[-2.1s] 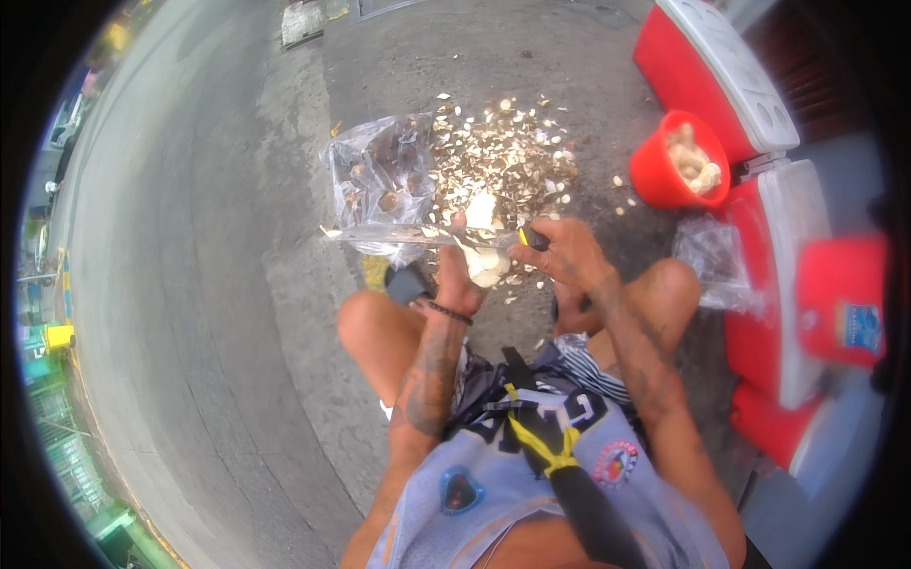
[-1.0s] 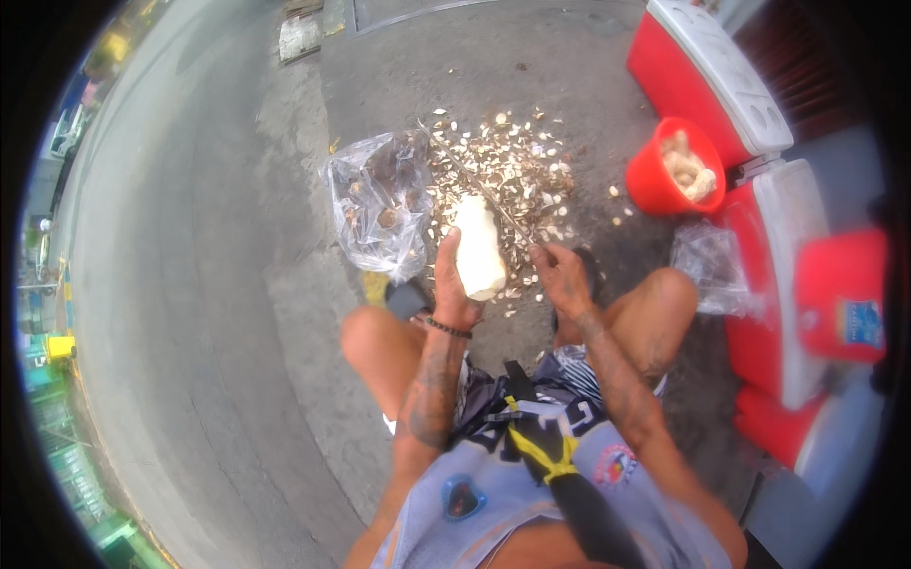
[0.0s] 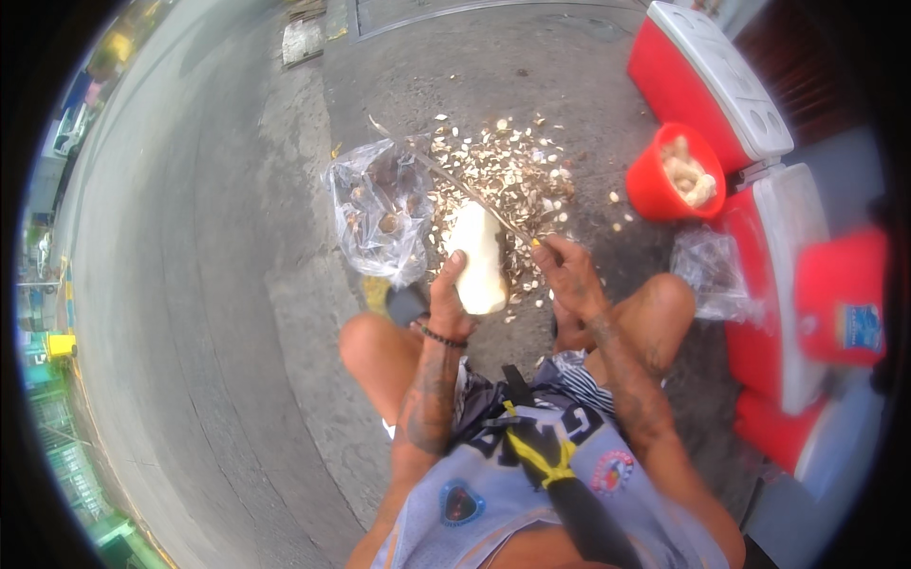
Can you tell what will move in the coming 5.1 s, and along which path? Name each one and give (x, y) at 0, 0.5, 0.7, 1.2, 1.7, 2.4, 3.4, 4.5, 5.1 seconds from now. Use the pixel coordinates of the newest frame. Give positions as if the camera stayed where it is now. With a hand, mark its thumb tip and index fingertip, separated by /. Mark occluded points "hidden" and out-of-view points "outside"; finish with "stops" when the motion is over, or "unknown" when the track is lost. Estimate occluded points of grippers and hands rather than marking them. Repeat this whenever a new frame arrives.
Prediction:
partly peeled white root vegetable: (478, 257) (476, 263) (483, 273) (475, 265) (471, 277) (473, 254) (465, 258) stops
long knife with black and yellow handle: (474, 198) (472, 209) (506, 214) (463, 218) (524, 225) (459, 315) (450, 288) (467, 246) (453, 303)
left hand: (457, 254)/(480, 234) (481, 275)/(463, 225) (483, 292)/(475, 229) (489, 289)/(453, 227) (481, 305)/(450, 234) (439, 238)/(483, 230) (438, 241)/(466, 235) (440, 242)/(462, 231) (438, 247)/(466, 241)
right hand: (532, 250)/(544, 263) (534, 251)/(550, 263) (539, 249)/(549, 271) (530, 271)/(549, 277) (544, 259)/(556, 283) (517, 328)/(556, 301) (502, 307)/(542, 286) (523, 276)/(556, 272) (498, 314)/(538, 289)

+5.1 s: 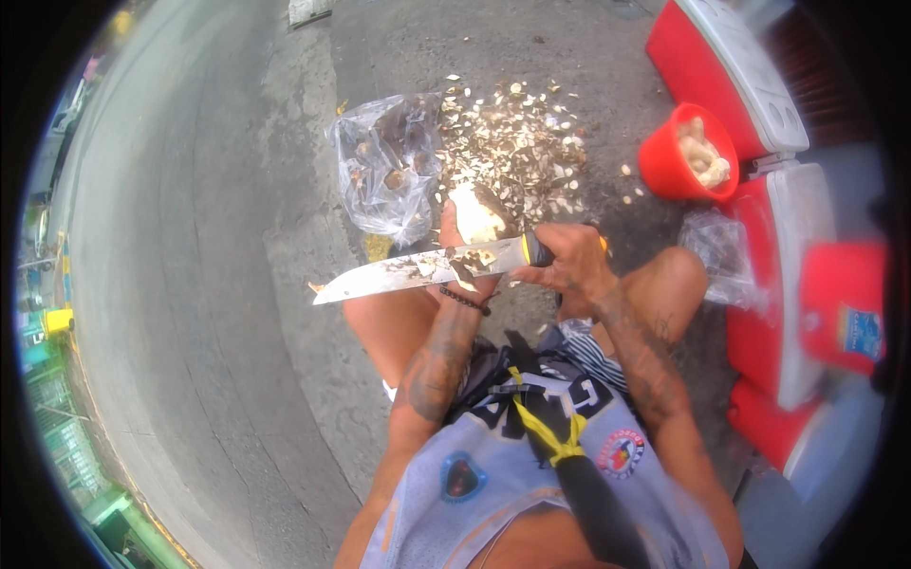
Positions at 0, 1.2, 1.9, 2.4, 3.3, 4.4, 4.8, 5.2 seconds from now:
partly peeled white root vegetable: (480, 219) (475, 225) (480, 230) (489, 226) (485, 228) (496, 204) stops
long knife with black and yellow handle: (463, 262) (457, 267) (462, 232) (459, 268) (505, 178) (468, 259) (484, 216) (465, 250)
left hand: (448, 203)/(478, 199) (464, 207)/(481, 208) (486, 223)/(490, 207) (462, 205)/(486, 208) (462, 204)/(483, 200) (467, 191)/(498, 180) (470, 199)/(508, 187) (489, 199)/(505, 182)
right hand: (510, 275)/(551, 252) (497, 283)/(536, 252) (509, 253)/(549, 217) (503, 280)/(542, 254) (542, 225)/(581, 215) (523, 262)/(559, 241) (555, 242)/(585, 237) (525, 266)/(559, 249)

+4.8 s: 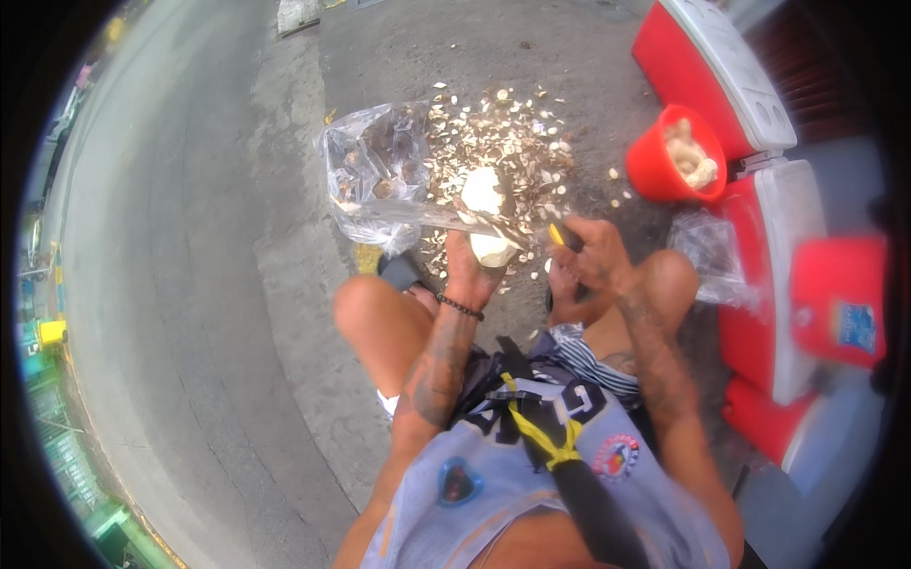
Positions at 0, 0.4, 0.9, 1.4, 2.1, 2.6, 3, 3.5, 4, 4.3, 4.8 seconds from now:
long knife with black and yellow handle: (473, 223) (454, 258) (455, 238) (476, 210) (477, 209) (491, 171) (462, 182) (457, 192) (463, 177) (513, 160) (480, 169)
left hand: (459, 206)/(495, 194) (477, 206)/(493, 190) (456, 205)/(489, 191) (494, 224)/(495, 206) (501, 234)/(503, 219) (457, 207)/(487, 201) (479, 218)/(493, 215) (467, 218)/(490, 215) (482, 228)/(483, 206) (476, 228)/(484, 211) (478, 239)/(467, 197)
right hand: (543, 247)/(574, 241) (515, 272)/(548, 255) (520, 255)/(552, 251) (526, 237)/(557, 232) (523, 238)/(556, 228) (534, 221)/(550, 238) (516, 215)/(546, 231) (513, 231)/(538, 235) (523, 217)/(538, 221) (542, 216)/(543, 230) (535, 220)/(549, 235)

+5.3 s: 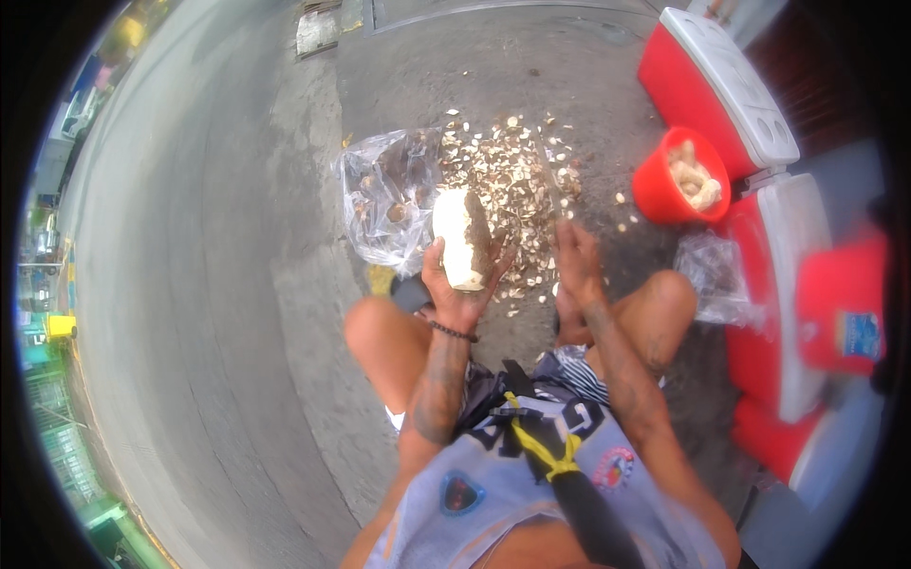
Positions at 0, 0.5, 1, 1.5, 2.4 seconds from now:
partly peeled white root vegetable: (463, 238) (472, 241) (469, 191) (441, 153) (446, 167)
long knife with black and yellow handle: (551, 182) (549, 174) (488, 110) (451, 143) (538, 114)
left hand: (436, 239)/(471, 212) (440, 235)/(481, 220) (428, 175)/(473, 167) (400, 148)/(434, 134) (406, 152)/(442, 141)
right hand: (556, 223)/(552, 245) (542, 230)/(539, 246) (538, 170)/(550, 185) (526, 188)/(542, 192) (553, 156)/(554, 184)

